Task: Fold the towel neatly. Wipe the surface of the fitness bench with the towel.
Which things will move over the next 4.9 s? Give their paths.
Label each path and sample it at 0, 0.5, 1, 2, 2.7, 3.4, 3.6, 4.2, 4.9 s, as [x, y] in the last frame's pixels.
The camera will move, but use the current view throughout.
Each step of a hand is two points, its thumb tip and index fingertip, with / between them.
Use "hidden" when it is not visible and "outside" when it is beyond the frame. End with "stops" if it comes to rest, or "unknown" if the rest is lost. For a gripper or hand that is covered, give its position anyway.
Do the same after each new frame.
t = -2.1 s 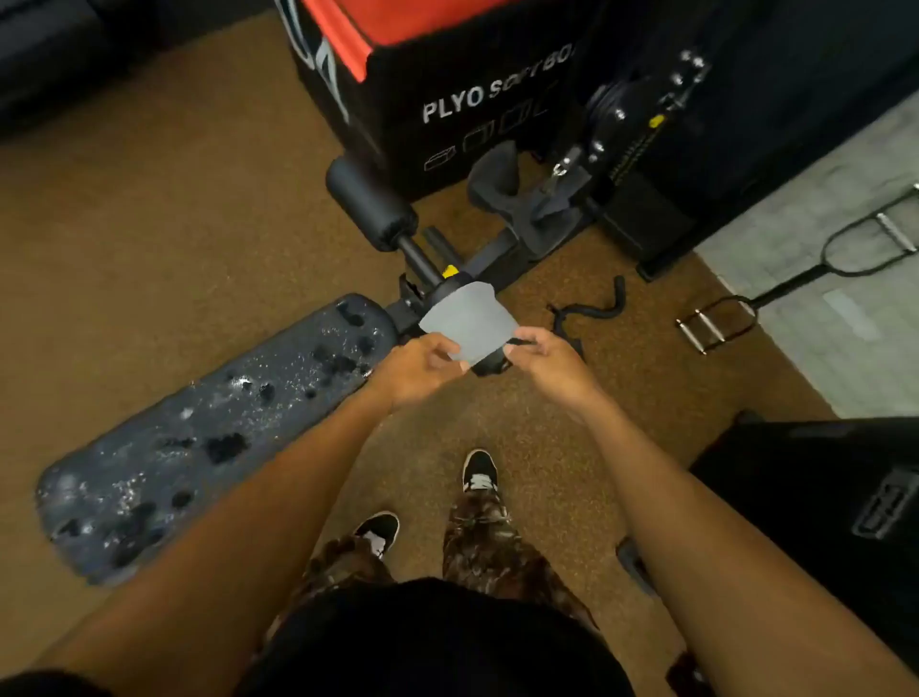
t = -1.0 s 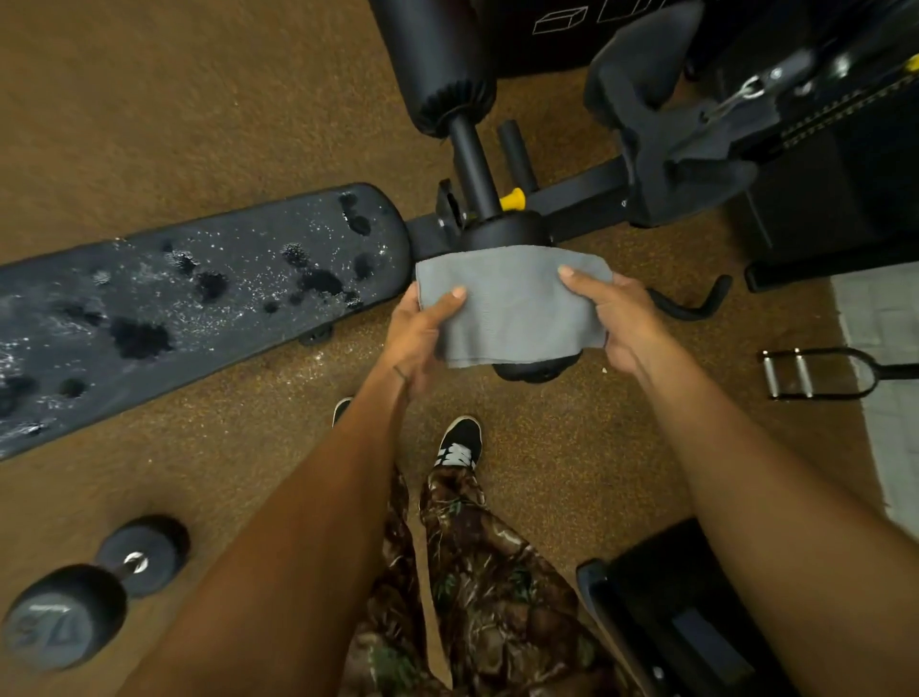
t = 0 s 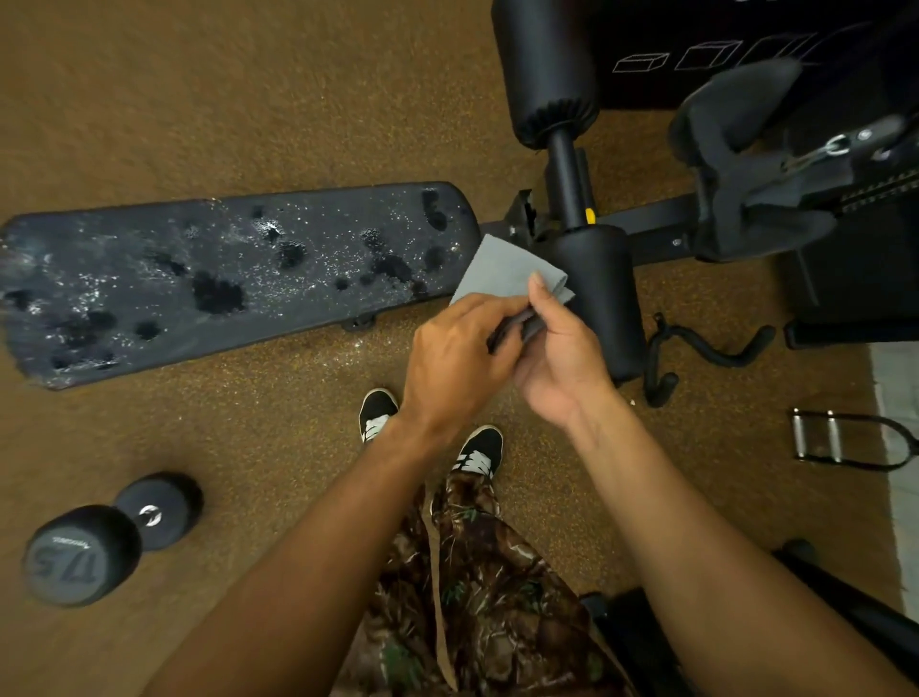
gray cleaning towel: [508, 279] [464, 289] [446, 270] [444, 208] [437, 195] [437, 186] [449, 212] [437, 188] [445, 205]
left hand: [517, 322]/[521, 294] [427, 231]/[444, 265] [417, 236]/[411, 210] [409, 214]/[401, 176] stops
right hand: [529, 279]/[502, 284] [476, 262]/[462, 260] [456, 256]/[445, 254] [450, 239]/[445, 195] [425, 220]/[428, 180] [419, 195]/[429, 164] [449, 240]/[449, 199] [421, 198]/[433, 167] [431, 224]/[443, 186]

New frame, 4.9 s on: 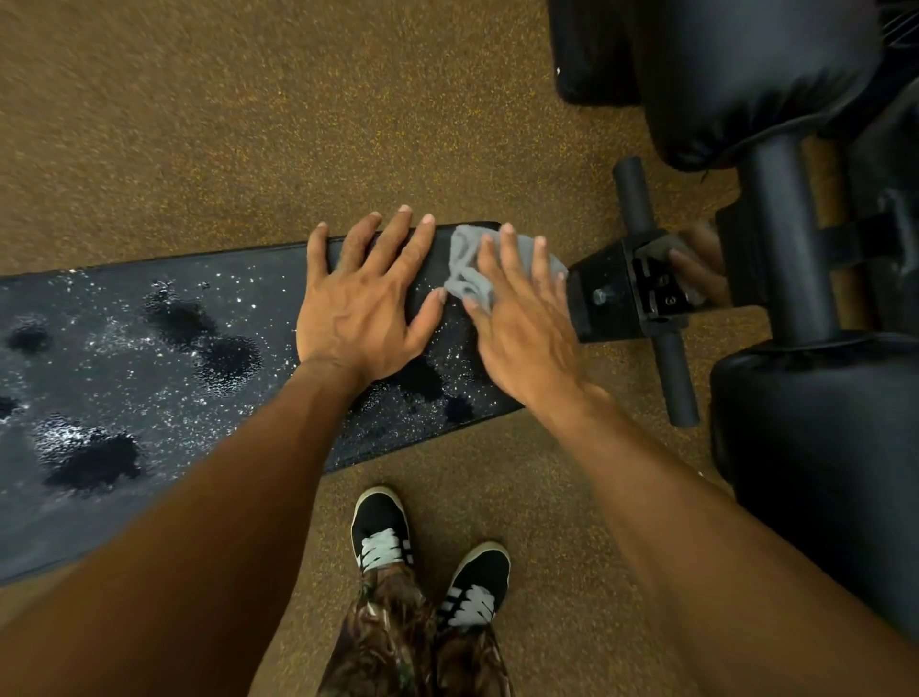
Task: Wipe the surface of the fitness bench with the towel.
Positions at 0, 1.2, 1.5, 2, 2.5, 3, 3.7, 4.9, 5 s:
gray cleaning towel: [498, 266] [512, 303] [509, 350] [513, 333] [507, 340] [497, 380] [491, 365] [462, 392] [446, 383]
left hand: [437, 288]/[419, 218] [437, 288]/[419, 217] [437, 287]/[418, 216] [438, 288]/[418, 217] [436, 286]/[419, 217] [436, 287]/[419, 218] [439, 286]/[419, 219] [372, 379]/[351, 320] [373, 380]/[349, 319]
right hand: [473, 297]/[490, 233] [501, 336]/[523, 270] [502, 399]/[502, 325] [507, 376]/[520, 301] [466, 367]/[489, 298] [475, 432]/[475, 354] [452, 397]/[470, 327] [466, 436]/[449, 362] [422, 425]/[421, 352]

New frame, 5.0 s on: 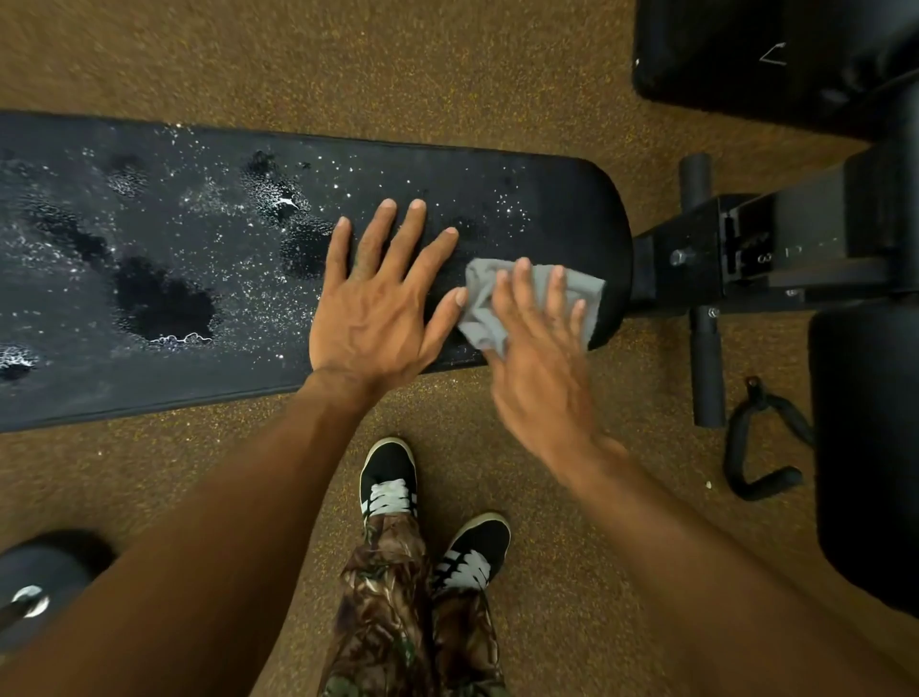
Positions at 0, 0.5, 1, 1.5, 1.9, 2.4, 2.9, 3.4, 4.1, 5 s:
gray cleaning towel: [526, 305] [502, 344] [515, 371] [546, 331] [526, 317] [523, 286] [509, 243] [496, 225] [522, 223] [509, 162]
left hand: [455, 289]/[437, 228] [449, 286]/[437, 228] [449, 286]/[437, 229] [449, 285]/[436, 228] [437, 288]/[439, 227] [429, 297]/[436, 226] stops
right hand: [493, 344]/[505, 270] [480, 397]/[468, 323] [522, 423]/[494, 350] [552, 371]/[541, 299] [536, 364]/[517, 291] [529, 319]/[522, 247] [501, 275]/[501, 202] [477, 261]/[480, 190] [499, 230]/[522, 182] [478, 174]/[502, 131]

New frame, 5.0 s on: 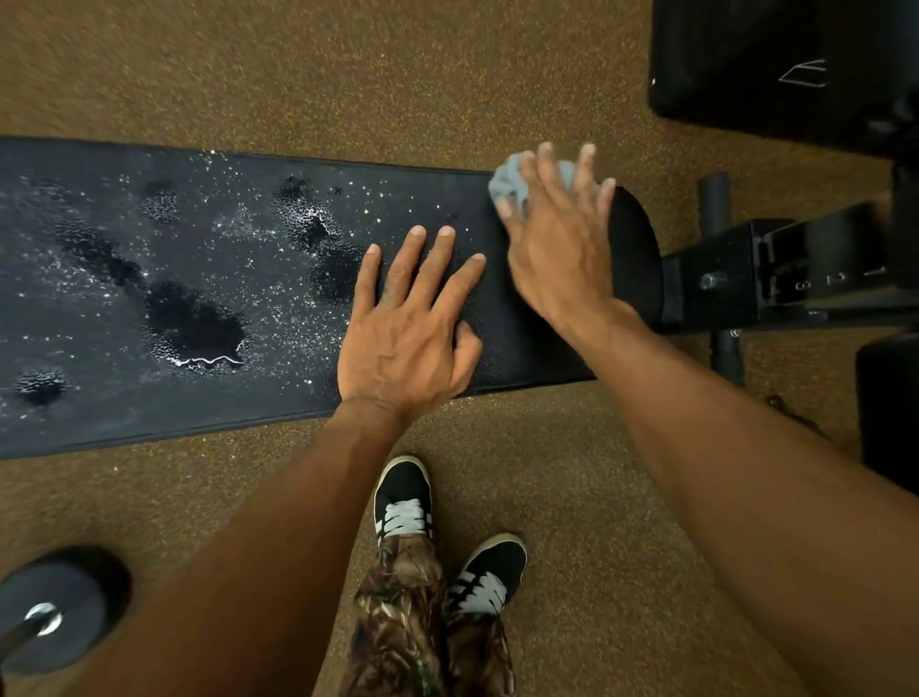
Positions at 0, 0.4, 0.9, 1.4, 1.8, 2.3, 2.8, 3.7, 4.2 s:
gray cleaning towel: [538, 187] [532, 187] [490, 198] [510, 213] [501, 225] [513, 227] [500, 222] [479, 252] [480, 295]
left hand: [459, 321]/[466, 251] [458, 323]/[458, 252] [459, 324]/[455, 261] [463, 323]/[456, 268] [460, 323]/[454, 280] [464, 321]/[455, 284] [468, 305]/[442, 282] [429, 312]/[407, 265] [434, 317]/[404, 267]
right hand: [508, 199]/[531, 155] [495, 197]/[514, 150] [466, 241]/[468, 186] [500, 246]/[490, 196] [486, 266]/[476, 214] [499, 242]/[493, 198] [474, 243]/[470, 191] [438, 290]/[444, 237] [466, 346]/[452, 288]

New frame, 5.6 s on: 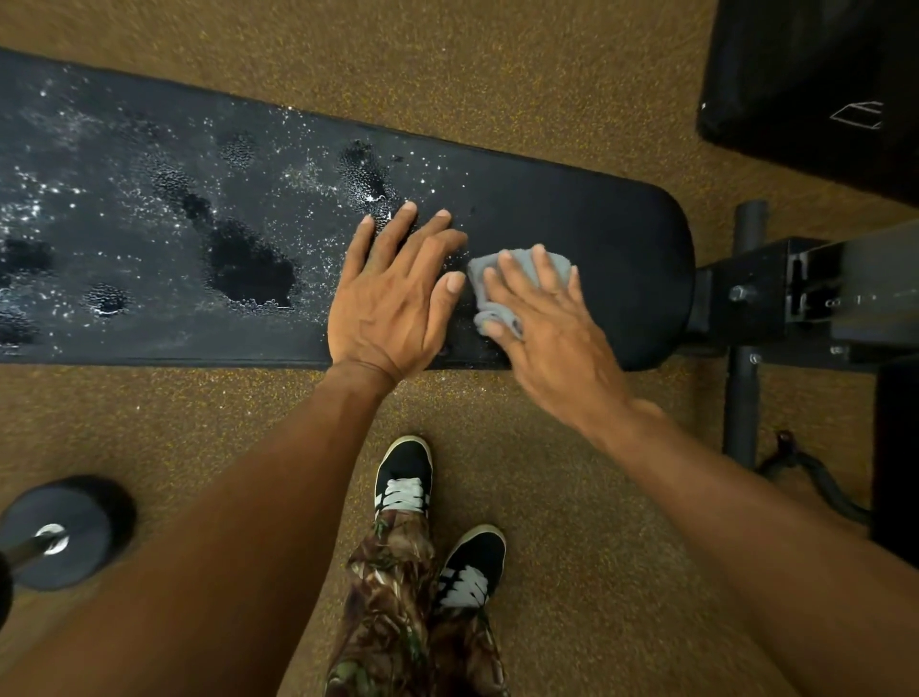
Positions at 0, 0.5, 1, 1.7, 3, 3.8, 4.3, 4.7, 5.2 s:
gray cleaning towel: [517, 290] [490, 338] [506, 356] [492, 363] [483, 288] [511, 240] [481, 237] [469, 253] [488, 207]
left hand: [453, 268]/[452, 234] [452, 266]/[450, 234] [451, 266]/[449, 232] [448, 264]/[449, 229] [472, 285]/[433, 211] [445, 247]/[431, 209] [461, 179]/[460, 196] [452, 181]/[436, 202] [378, 196]/[395, 160]
right hand: [490, 319]/[492, 267] [472, 382]/[459, 327] [519, 403]/[484, 353] [497, 416]/[464, 357] [478, 316]/[475, 258] [523, 204]/[500, 211] [488, 194]/[475, 209] [495, 221]/[503, 209] [402, 248]/[442, 169]

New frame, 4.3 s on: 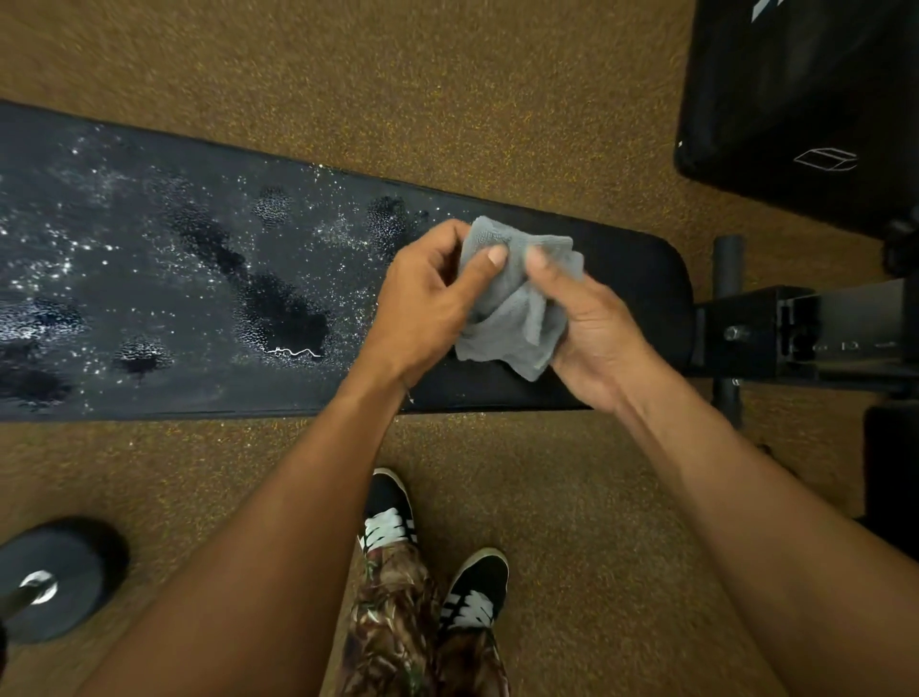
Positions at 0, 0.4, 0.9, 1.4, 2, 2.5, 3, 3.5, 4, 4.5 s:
gray cleaning towel: [515, 296] [500, 307] [515, 263] [522, 240] [505, 234] [486, 240] [492, 245] [481, 248] [479, 261] [485, 256]
left hand: [502, 248]/[496, 259] [489, 246]/[469, 260] [417, 257]/[431, 222] [475, 301]/[440, 234] [484, 305]/[428, 229] [489, 315]/[425, 230] [490, 316]/[419, 227] [489, 318]/[413, 225] stops
right hand: [524, 260]/[503, 265] [525, 279]/[527, 263] [435, 302]/[469, 226] [476, 250]/[496, 201] [467, 229]/[475, 187] [461, 270]/[449, 221] [472, 260]/[465, 211] [444, 278]/[440, 229] [463, 312]/[447, 262] [457, 284]/[452, 232]

